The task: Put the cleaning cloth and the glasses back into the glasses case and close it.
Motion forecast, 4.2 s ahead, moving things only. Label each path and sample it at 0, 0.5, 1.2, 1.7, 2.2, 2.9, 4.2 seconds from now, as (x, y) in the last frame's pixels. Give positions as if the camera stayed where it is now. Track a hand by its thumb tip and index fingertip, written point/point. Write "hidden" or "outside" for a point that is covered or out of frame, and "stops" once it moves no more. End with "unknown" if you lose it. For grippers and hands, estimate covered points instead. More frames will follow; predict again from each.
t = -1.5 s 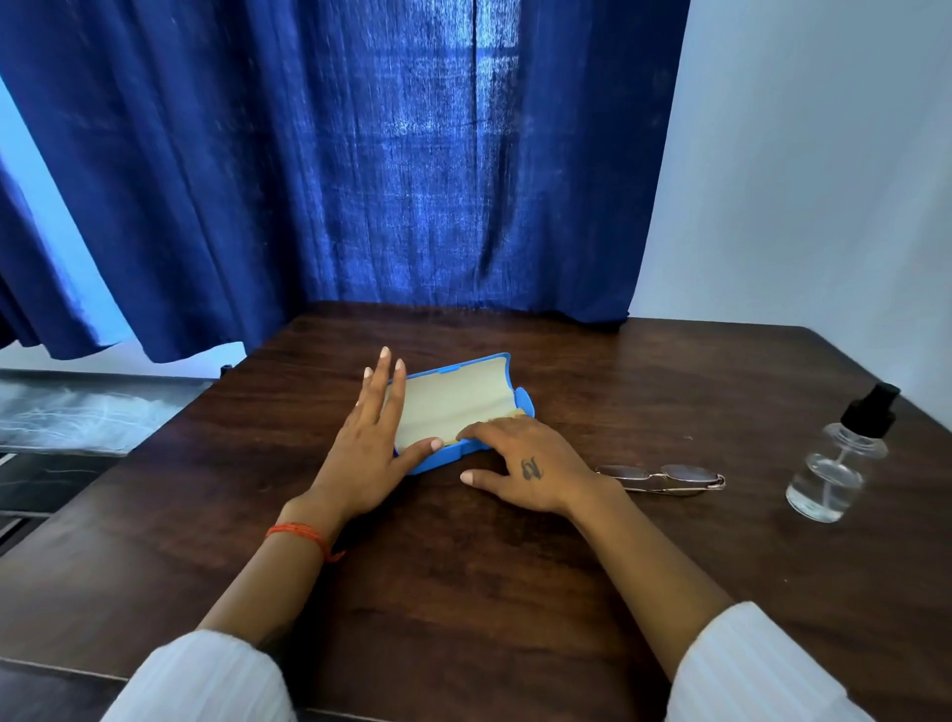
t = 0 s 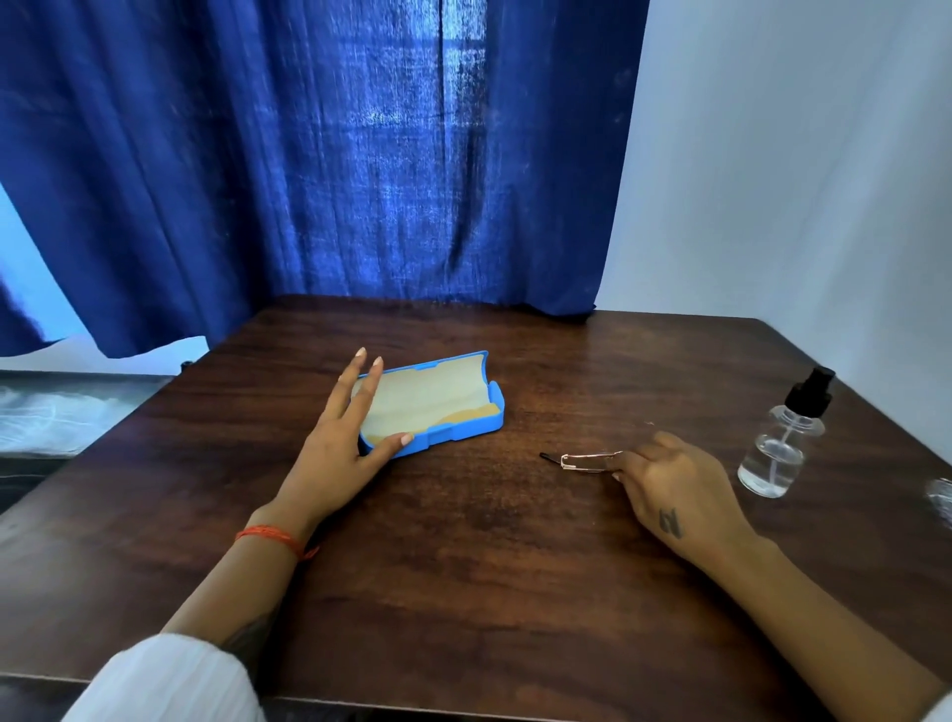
blue glasses case: (428, 405) (428, 405) (428, 406) (433, 407) (426, 414) (432, 423) (579, 435)
thin metal-framed glasses: (607, 462) (476, 418) (431, 423) (431, 426) (428, 421) hidden hidden
left hand: (407, 434)/(378, 355) (405, 434)/(381, 358) (409, 445)/(384, 360) (410, 446)/(388, 363) (407, 448)/(395, 377) (399, 437)/(400, 413) (548, 463)/(550, 408)
right hand: (626, 480)/(624, 480) (506, 427)/(505, 427) (456, 446)/(438, 440) (417, 465)/(431, 410) (446, 412)/(453, 354) (479, 410)/(468, 383) (610, 449)/(611, 410)

